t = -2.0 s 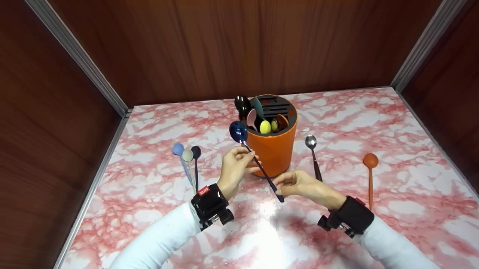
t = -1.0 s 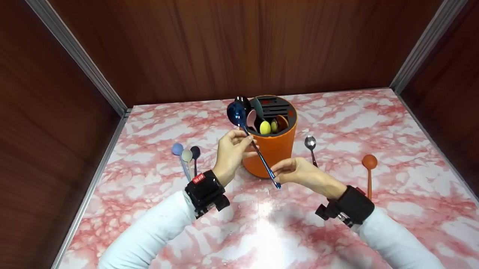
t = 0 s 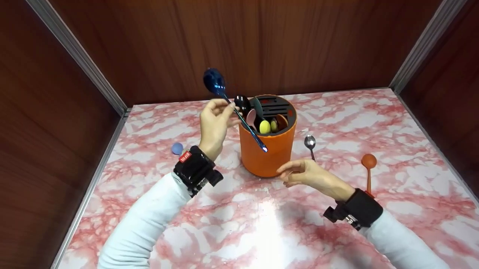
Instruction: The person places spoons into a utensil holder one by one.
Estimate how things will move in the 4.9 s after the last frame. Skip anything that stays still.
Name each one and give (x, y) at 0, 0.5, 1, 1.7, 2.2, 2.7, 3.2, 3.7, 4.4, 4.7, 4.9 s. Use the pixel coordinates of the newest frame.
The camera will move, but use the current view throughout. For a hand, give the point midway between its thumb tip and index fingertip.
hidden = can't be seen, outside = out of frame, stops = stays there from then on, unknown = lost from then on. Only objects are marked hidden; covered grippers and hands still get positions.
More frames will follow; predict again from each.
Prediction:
shiny blue metal spoon: (234, 109) (226, 95) (230, 97) (235, 106) (235, 111) (236, 114) (244, 118) stops
left hand: (237, 102) (229, 89) (232, 90) (238, 99) (241, 108) (245, 115) (240, 118) (222, 134) (199, 149) (194, 152) (190, 155)
right hand: (283, 174) (285, 175) (287, 177) (289, 177) (290, 178) (291, 180) (292, 181) (292, 185) (295, 187) stops

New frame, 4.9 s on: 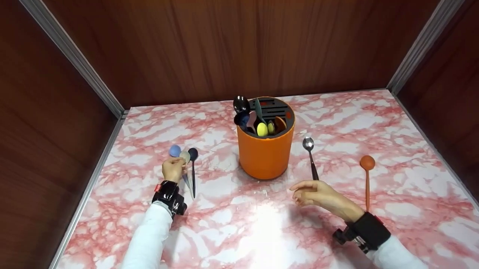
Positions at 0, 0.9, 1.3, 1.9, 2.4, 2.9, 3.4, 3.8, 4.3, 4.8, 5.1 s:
matte dark navy spoon: (193, 172) (193, 172) (197, 171) (199, 171) (206, 171) (212, 172) (217, 174) (226, 178) (237, 186) (248, 189) (254, 190)
left hand: (188, 158) (196, 160) (200, 162) (202, 163) (210, 164) (216, 166) (221, 169) (229, 172) (240, 179) (250, 183) (256, 185)
right hand: (296, 190) (298, 192) (300, 192) (299, 193) (298, 194) (297, 194) (295, 194) (294, 193) (291, 194) (286, 195) (283, 197)

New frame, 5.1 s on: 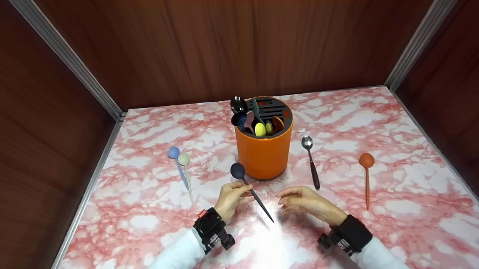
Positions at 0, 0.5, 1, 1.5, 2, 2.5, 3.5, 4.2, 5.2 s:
matte dark navy spoon: (252, 191) (258, 191) (260, 190) (260, 188) (259, 183) (257, 176) (254, 157) (247, 142) (227, 113)
left hand: (255, 185) (260, 184) (262, 184) (261, 181) (260, 175) (259, 169) (256, 150) (249, 137) (232, 109)
right hand: (283, 197) (280, 202) (279, 206) (277, 203) (278, 200) (279, 194) (276, 176) (277, 175) (283, 181)

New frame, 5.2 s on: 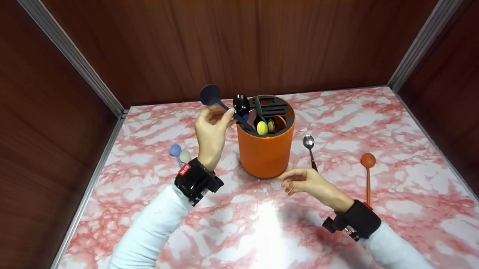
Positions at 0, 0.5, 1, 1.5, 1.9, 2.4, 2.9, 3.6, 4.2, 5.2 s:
matte dark navy spoon: (229, 111) (234, 110) (236, 112) (236, 114) (237, 113) (237, 120) (252, 120) stops
left hand: (234, 107) (238, 106) (243, 111) (244, 113) (246, 116) (246, 122) (236, 136) (209, 146) (192, 152) (190, 162)
right hand: (285, 180) (287, 181) (288, 182) (289, 182) (291, 183) (291, 183) (291, 185) (293, 186) (295, 188) (307, 192)

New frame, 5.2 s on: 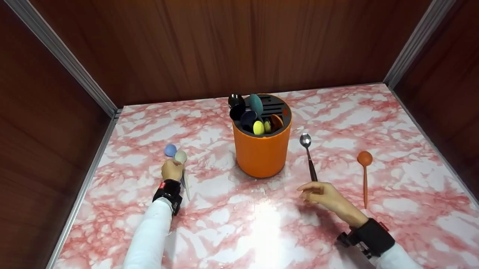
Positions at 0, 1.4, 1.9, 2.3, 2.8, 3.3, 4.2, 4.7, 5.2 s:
cream plastic spoon: (185, 176) (186, 175) (187, 174) (193, 175) (201, 177) (207, 181) (226, 189) (239, 189) (249, 191)
right hand: (304, 191) (303, 192) (303, 193) (303, 194) (302, 194) (300, 194) (293, 193) (288, 193) (282, 197)

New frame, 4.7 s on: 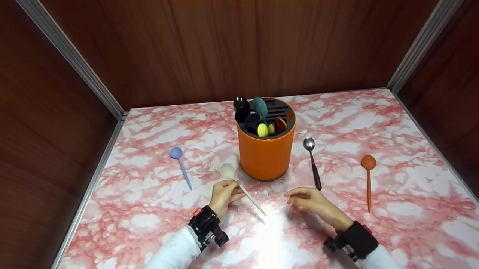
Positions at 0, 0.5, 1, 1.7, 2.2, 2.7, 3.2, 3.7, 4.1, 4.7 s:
cream plastic spoon: (243, 189) (253, 191) (256, 190) (257, 189) (258, 186) (255, 178) (253, 170) (252, 160) (249, 147) (234, 122)
left hand: (245, 181) (254, 182) (257, 183) (258, 183) (258, 178) (256, 171) (254, 163) (251, 152) (247, 139) (231, 115)
right hand: (292, 196) (285, 200) (279, 205) (279, 206) (281, 202) (282, 196) (283, 186) (285, 177) (289, 178) (294, 182)

